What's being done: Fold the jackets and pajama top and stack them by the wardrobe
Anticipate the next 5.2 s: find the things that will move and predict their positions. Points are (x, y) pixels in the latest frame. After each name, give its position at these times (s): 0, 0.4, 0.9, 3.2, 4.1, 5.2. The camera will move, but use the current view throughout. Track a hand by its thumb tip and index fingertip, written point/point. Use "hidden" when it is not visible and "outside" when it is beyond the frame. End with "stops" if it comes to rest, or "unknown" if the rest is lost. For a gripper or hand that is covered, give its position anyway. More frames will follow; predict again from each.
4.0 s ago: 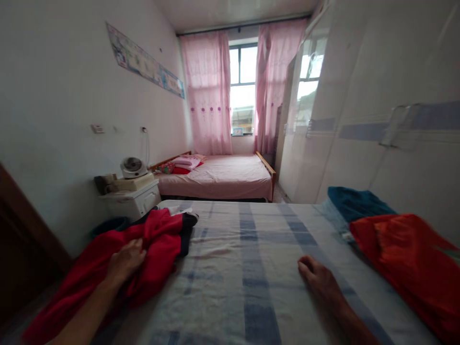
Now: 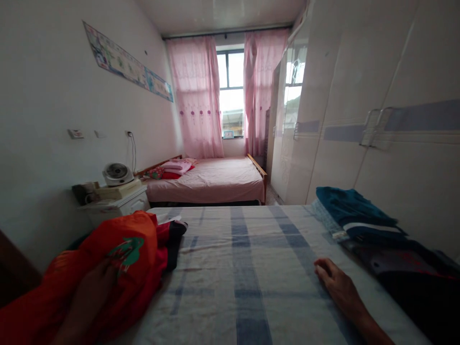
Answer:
black jacket with grey and red pattern: (417, 283) (417, 283) hidden (272, 308) (228, 265) (190, 234)
left hand: (117, 255)/(121, 265) (182, 267)/(190, 253) (198, 280)/(206, 272) (239, 278)/(239, 279) (209, 174)/(206, 177) (170, 183)/(160, 174)
right hand: (316, 265)/(314, 264) (365, 257)/(361, 253) unknown

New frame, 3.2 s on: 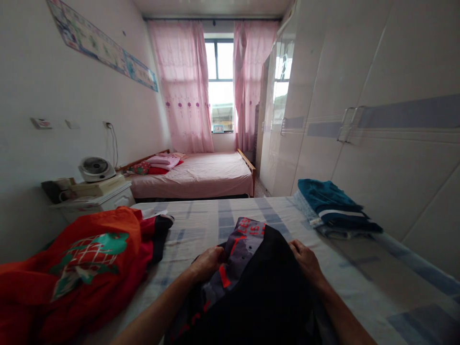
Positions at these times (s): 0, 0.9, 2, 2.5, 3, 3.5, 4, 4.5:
black jacket with grey and red pattern: (252, 287) (208, 249) (172, 225) (145, 232) (104, 243) stops
teal jacket with white stripe: (333, 204) (333, 204) (333, 204) (333, 204) (333, 204) (333, 202) (318, 208) (228, 273)
left hand: (224, 266)/(224, 266) (192, 166)/(189, 169) (152, 175)/(141, 167) unknown
right hand: (289, 244)/(287, 251) (289, 243)/(288, 251) (289, 244)/(288, 251) (288, 244)/(288, 251) (289, 242)/(287, 248) (324, 218)/(335, 212) (315, 189)/(319, 188) (236, 282)/(238, 284)

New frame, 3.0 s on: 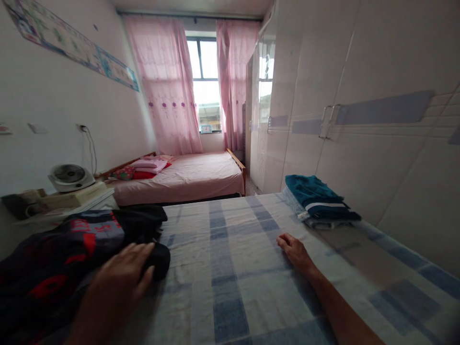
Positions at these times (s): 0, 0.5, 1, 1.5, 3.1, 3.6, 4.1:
teal jacket with white stripe: (318, 197) (316, 195) (303, 202) (220, 277) (196, 254) (78, 201) (63, 282)
left hand: (148, 270)/(152, 250) (198, 271)/(205, 261) (198, 270)/(205, 259) (201, 265)/(200, 254) (190, 210)/(188, 212) (66, 172)/(49, 172) (94, 240)/(87, 233)
right hand: (279, 238)/(277, 244) (310, 212)/(319, 205) (300, 185)/(304, 183) (229, 285)/(231, 286) (261, 254)/(256, 254) stops

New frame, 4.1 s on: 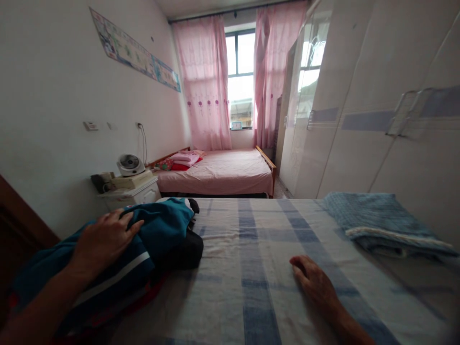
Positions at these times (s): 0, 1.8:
teal jacket with white stripe: (126, 249) (134, 240)
light blue buttoned pajama top: (381, 223) (296, 275)
left hand: (147, 220)/(142, 212) (235, 258)/(240, 250)
right hand: (295, 265)/(291, 265) (340, 231)/(332, 221)

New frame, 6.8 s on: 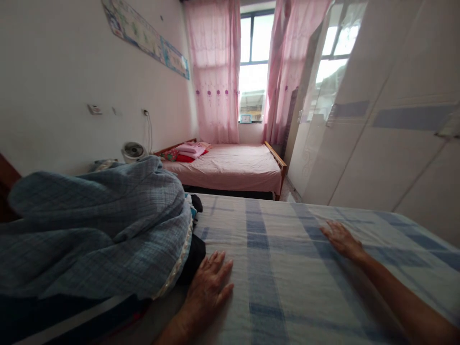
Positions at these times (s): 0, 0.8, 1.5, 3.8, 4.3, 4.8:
light blue buttoned pajama top: (104, 235) (104, 235) (117, 230) (257, 256) (278, 324) (282, 323)
left hand: (229, 284)/(234, 262) (228, 283)/(233, 267) (88, 212)/(56, 206) (215, 249)/(225, 231) (218, 230)/(220, 222) outside/(257, 312)
right hand: (323, 230)/(322, 224) (317, 293)/(309, 272) (314, 291)/(307, 271) (273, 214)/(267, 212) unknown

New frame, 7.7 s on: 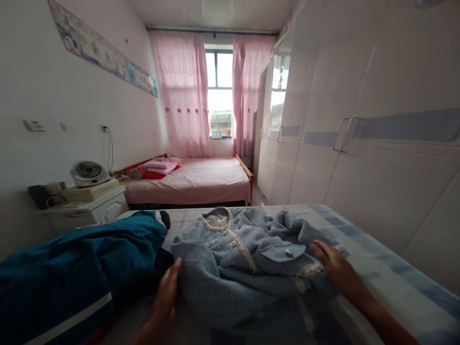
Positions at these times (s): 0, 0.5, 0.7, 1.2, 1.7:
light blue buttoned pajama top: (248, 264) (253, 253) (260, 284) (236, 290) (233, 282)
left hand: (182, 257)/(188, 254) (204, 241)/(203, 239) unknown
right hand: (312, 244)/(311, 239) (313, 238)/(306, 228) (336, 249)/(323, 238) (296, 234)/(299, 222) (287, 237)/(289, 236)

